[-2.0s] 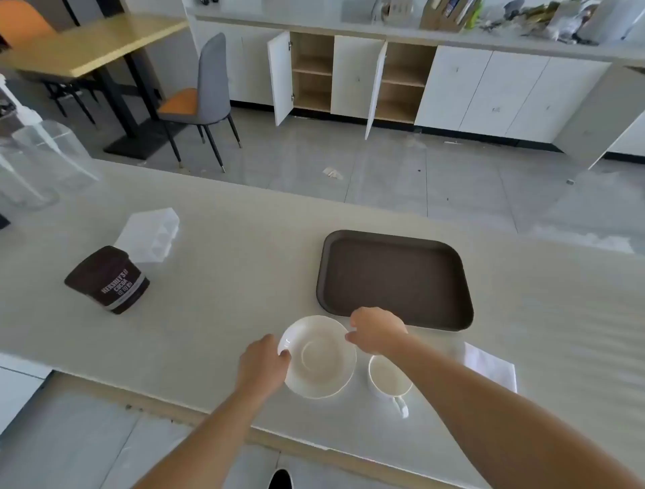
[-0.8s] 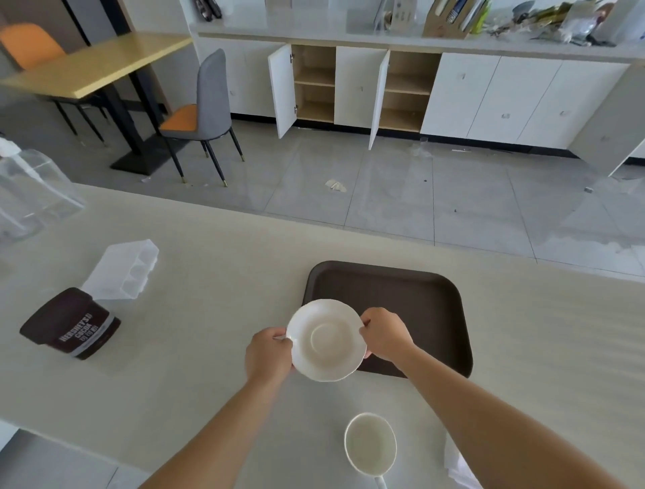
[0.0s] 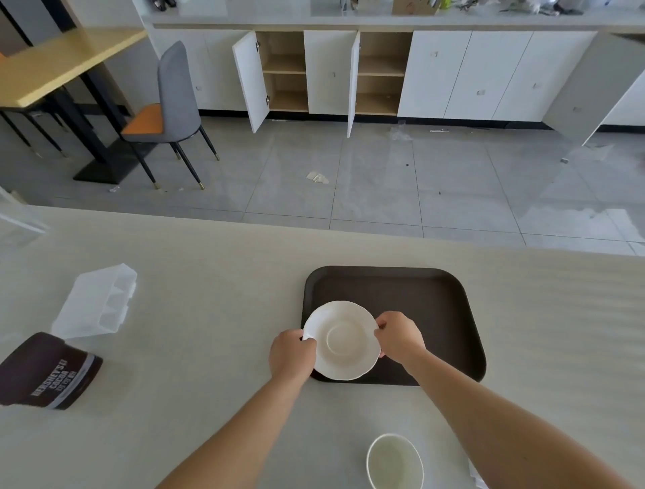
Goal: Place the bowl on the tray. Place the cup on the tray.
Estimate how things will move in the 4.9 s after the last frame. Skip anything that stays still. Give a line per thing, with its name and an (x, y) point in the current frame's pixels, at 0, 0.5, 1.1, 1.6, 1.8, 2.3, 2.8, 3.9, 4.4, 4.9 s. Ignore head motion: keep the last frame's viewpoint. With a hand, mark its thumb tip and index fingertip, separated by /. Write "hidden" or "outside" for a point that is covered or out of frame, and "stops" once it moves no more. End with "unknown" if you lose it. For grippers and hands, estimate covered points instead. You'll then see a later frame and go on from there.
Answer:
white cup with handle: (394, 464) (394, 464) (394, 464) (394, 464) (394, 460) (406, 402) (402, 340) stops
left hand: (302, 351)/(296, 344) (301, 354)/(300, 359) (301, 398)/(285, 371) stops
right hand: (386, 335)/(374, 338) (383, 332)/(377, 330) (426, 445)/(424, 448) outside outside (439, 430)/(440, 430) (434, 348)/(429, 349) (449, 346)/(447, 340) (524, 427)/(521, 412) (518, 450)/(548, 439)

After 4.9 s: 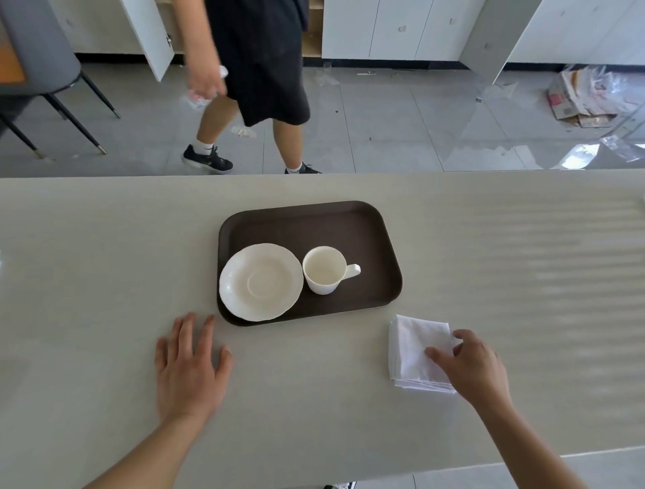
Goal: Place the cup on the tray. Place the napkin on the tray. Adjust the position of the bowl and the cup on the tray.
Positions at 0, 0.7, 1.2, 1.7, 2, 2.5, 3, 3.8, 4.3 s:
folded white napkin: (422, 354) (417, 354) (412, 286) (390, 271) (384, 273) (375, 282) stops
left hand: (221, 350)/(207, 324) (222, 350)/(207, 323) (221, 350)/(209, 324) (222, 351)/(208, 324) (222, 351)/(209, 323) (221, 351)/(208, 323) (217, 326)/(203, 304) stops
right hand: (430, 348)/(455, 334) (431, 344)/(442, 341) (426, 281)/(439, 280) (402, 275)/(418, 267) (405, 277)/(413, 272) (407, 279)/(424, 268) (386, 261)/(389, 250) (285, 249)/(293, 250) (290, 247)/(284, 250)

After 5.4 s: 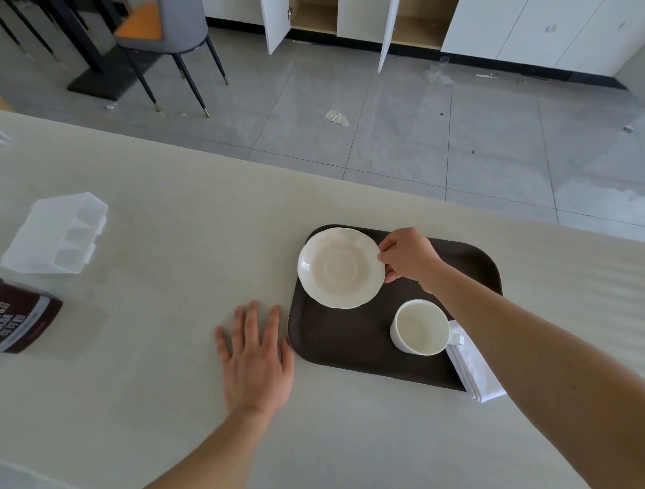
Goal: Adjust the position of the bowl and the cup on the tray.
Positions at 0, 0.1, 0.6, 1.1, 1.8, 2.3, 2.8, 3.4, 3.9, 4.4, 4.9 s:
white cup with handle: (420, 328) (420, 328) (420, 328) (420, 328) (420, 328) (420, 328) (420, 328) (420, 326) (416, 272) (410, 261) (411, 261)
right hand: (390, 257)/(381, 257) (390, 257)/(381, 256) (389, 259)/(383, 256) (385, 260)/(381, 255) (383, 263)/(380, 259) (394, 257)/(391, 258) (471, 313)/(455, 301) (449, 334)/(444, 339) (432, 289)/(433, 303) (410, 279)/(417, 299) (405, 279)/(410, 299)

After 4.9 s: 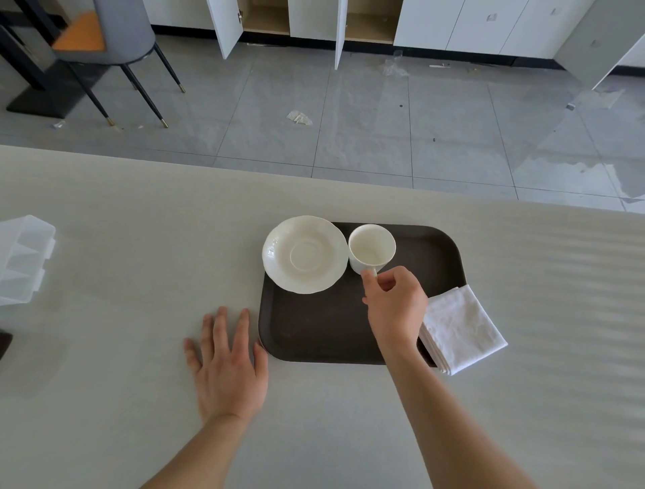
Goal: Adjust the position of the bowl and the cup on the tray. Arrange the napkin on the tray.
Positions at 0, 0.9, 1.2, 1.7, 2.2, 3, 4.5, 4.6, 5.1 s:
folded white napkin: (461, 330) (461, 330) (461, 330) (461, 330) (462, 334) (452, 320) (436, 264) (435, 261) (430, 254)
left hand: (254, 345)/(241, 319) (254, 345)/(240, 317) (254, 346)/(240, 318) (254, 346)/(240, 318) (250, 347)/(237, 321) (413, 354)/(407, 324) (390, 324)/(405, 305) (390, 319)/(405, 294) (417, 308)/(410, 270)
right hand: (368, 266)/(375, 286) (367, 266)/(375, 284) (367, 266)/(376, 282) (400, 286)/(406, 287) (484, 322)/(491, 320) (463, 330)/(472, 326) (458, 307)/(459, 305) (457, 304)/(458, 303) (446, 289)/(443, 264)

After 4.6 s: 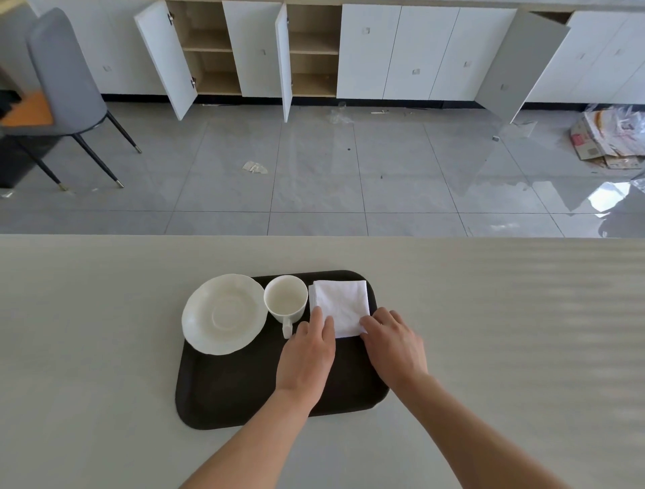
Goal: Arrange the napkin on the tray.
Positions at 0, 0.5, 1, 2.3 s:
left hand: (311, 369)/(323, 341) (335, 354)/(326, 317) (349, 333)/(332, 286) (337, 362)/(325, 318)
right hand: (375, 344)/(374, 344) (363, 331)/(359, 307) (352, 309)/(348, 282) (359, 332)/(359, 321)

